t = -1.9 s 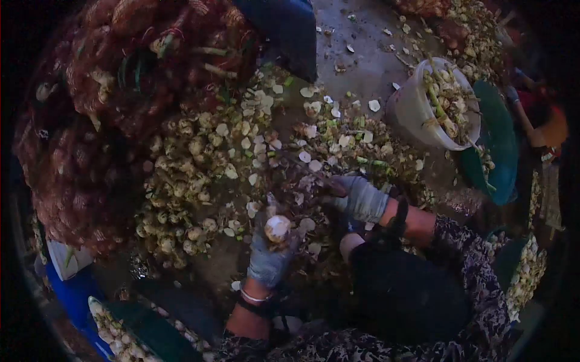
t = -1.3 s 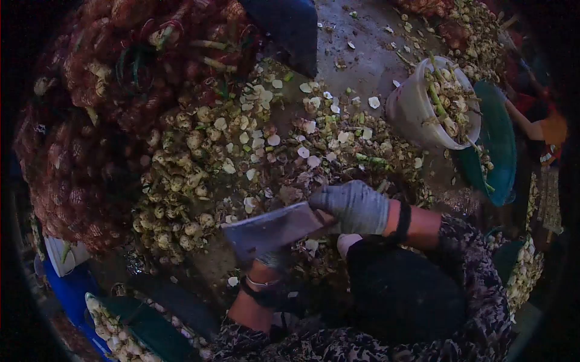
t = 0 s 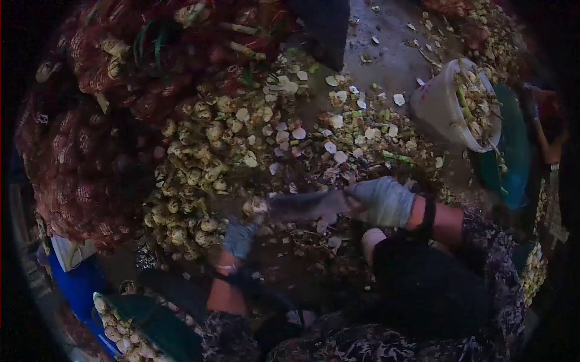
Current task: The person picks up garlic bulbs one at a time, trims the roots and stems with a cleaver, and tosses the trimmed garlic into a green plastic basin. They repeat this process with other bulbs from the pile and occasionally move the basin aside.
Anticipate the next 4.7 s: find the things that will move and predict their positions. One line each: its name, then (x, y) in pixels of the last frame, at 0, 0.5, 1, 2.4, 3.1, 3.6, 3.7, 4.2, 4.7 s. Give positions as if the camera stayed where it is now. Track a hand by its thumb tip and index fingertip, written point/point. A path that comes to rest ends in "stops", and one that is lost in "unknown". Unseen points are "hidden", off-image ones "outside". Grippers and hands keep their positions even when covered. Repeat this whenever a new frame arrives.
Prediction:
steel cleaver: (304, 205) (291, 257) (296, 245) (310, 223) (339, 177) (320, 197) (313, 208) (325, 184) (328, 142)
garlic bulb: (256, 209) (290, 221) (295, 217) hidden hidden hidden hidden hidden hidden
garlic bulb: hidden hidden hidden hidden hidden hidden (240, 209) (302, 228) (314, 207)
left hand: (257, 214)/(251, 198) (307, 237)/(307, 214) (317, 244)/(318, 220) (316, 226)/(314, 210) (225, 222)/(215, 210) (233, 216)/(216, 215) (243, 220)/(235, 216) (314, 234)/(309, 216) (332, 226)/(316, 197)
right hand: (357, 210)/(353, 197) (349, 232)/(334, 229) (352, 226)/(340, 221) (363, 221)/(355, 208) (366, 195)/(373, 186) (361, 207)/(356, 193) (356, 213)/(352, 199) (356, 199)/(357, 186) (339, 184)/(341, 189)

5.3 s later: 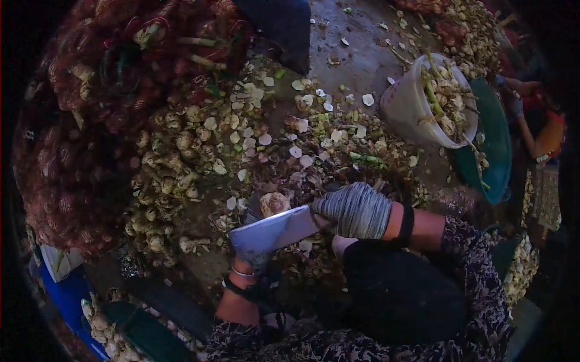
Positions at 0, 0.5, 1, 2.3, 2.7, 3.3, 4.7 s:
steel cleaver: (274, 232) (278, 241) (273, 231) (301, 177) (293, 174) (271, 216) (270, 237)
garlic bulb: (274, 205) (276, 215) (262, 216) (245, 244) hidden hidden hidden
garlic bulb: (188, 244) (188, 244) (188, 244) (188, 244) (188, 244) (215, 238) (274, 207)
left hand: (275, 225)/(277, 206) (284, 232)/(284, 213) (289, 242)/(283, 218) (234, 241)/(243, 226) (139, 264)/(123, 258) (215, 233)/(211, 219) (273, 223)/(277, 201)
right hand: (329, 219)/(321, 210) (328, 216)/(317, 208) (326, 214)/(311, 200) (339, 182)/(335, 174) (327, 186)/(327, 180) (312, 216)/(309, 205) (333, 225)/(322, 217)

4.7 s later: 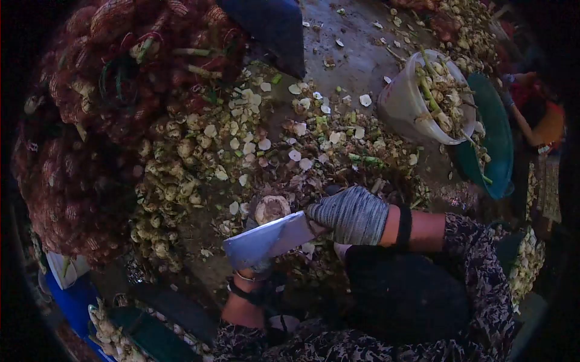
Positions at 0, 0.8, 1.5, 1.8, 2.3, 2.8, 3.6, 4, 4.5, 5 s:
steel cleaver: (269, 240) (304, 180) (320, 207) hidden outside outside outside outside outside outside
green plastic basin of garlic: (140, 337) (140, 337) (140, 337) (140, 337) (140, 337) (140, 337) (140, 337) (140, 337) (151, 356) outside
garlic bulb: (272, 211) (237, 276) hidden hidden hidden hidden hidden hidden hidden hidden
left hand: (272, 226)/(276, 205) (232, 246)/(256, 231) unknown
right hand: (331, 226)/(320, 219) (344, 199)/(342, 177) (400, 240)/(407, 225) unknown

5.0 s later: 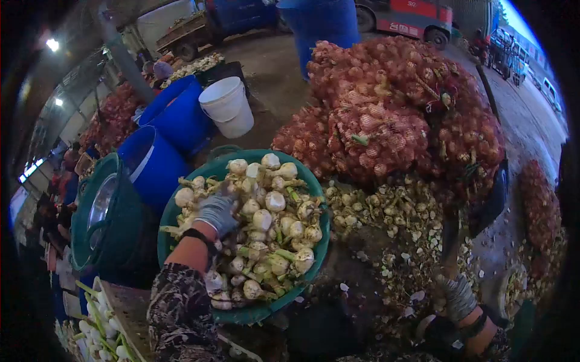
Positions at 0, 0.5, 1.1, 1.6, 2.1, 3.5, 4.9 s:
steel cleaver: (450, 240) (508, 228) (485, 242) hidden hidden hidden (450, 251)
green plastic basin of garlic: (245, 235) (251, 234) (262, 221) stops
left hand: (237, 219)/(234, 192) (214, 170)/(213, 148) (397, 245)/(397, 229) (324, 224)/(323, 213) (323, 196)/(317, 192) (360, 191)/(356, 186) (383, 240)/(383, 233)
right hand: (440, 275)/(439, 277) (497, 260)/(488, 265) (480, 267)/(481, 261) (459, 291)/(460, 289) (458, 287)/(458, 278) (463, 282)/(462, 281) (457, 271)/(460, 264)

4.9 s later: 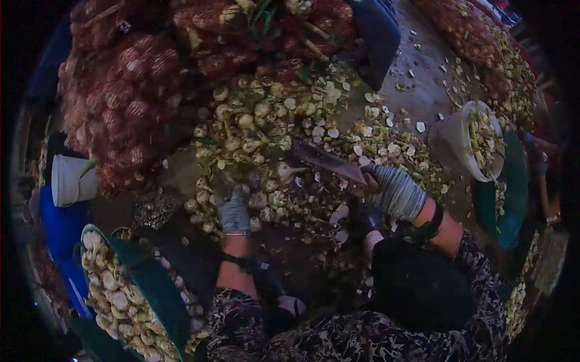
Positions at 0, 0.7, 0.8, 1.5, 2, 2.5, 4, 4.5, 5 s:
steel cleaver: (328, 163) (342, 173) (337, 162) (301, 143) (302, 191) (333, 174) (313, 218) (339, 161) (327, 180)
garlic bulb: hidden (286, 168) (269, 149) hidden (295, 218) (303, 224) (306, 197) (307, 208) (72, 328)
left hand: (241, 191)/(236, 182) (282, 159)/(280, 152) (266, 139)/(269, 137) unknown
right hand: (362, 190)/(363, 172) (377, 186)/(375, 175) (370, 183)/(365, 170) (348, 177)/(337, 153) (359, 197)/(349, 176) (359, 191)/(358, 179) (363, 203)/(358, 197) (375, 178)/(372, 167) (346, 194)/(344, 183)

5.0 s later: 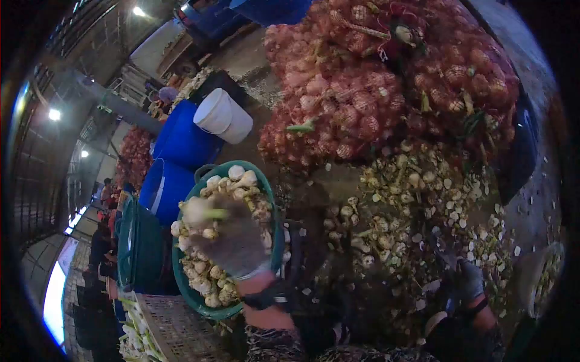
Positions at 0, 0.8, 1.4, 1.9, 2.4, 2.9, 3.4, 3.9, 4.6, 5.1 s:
steel cleaver: (446, 253) (445, 260) (417, 271) (419, 274) (462, 234) (429, 265) (448, 246) (445, 250) (470, 241) (512, 233)
garlic bulb: hidden (386, 221) (417, 259) (424, 259) (450, 261) (428, 268) (405, 273) hidden hidden hidden
left hand: (201, 230)/(216, 208) (393, 230)/(384, 216) (421, 287)/(429, 267) (420, 275)/(430, 255) (452, 272)/(450, 236) (423, 274)/(422, 265) (412, 262)/(413, 249) (350, 206)/(365, 205) (436, 240)/(438, 230) (450, 272)/(455, 258)
right hand: (451, 270)/(454, 262) (462, 280)/(463, 273) (449, 283)/(447, 274) (449, 281)/(450, 270) (451, 264)/(450, 253) (453, 282)/(454, 266) (456, 269)/(460, 258) (453, 275)/(458, 263) (469, 265)/(474, 258) (502, 266)/(505, 257)

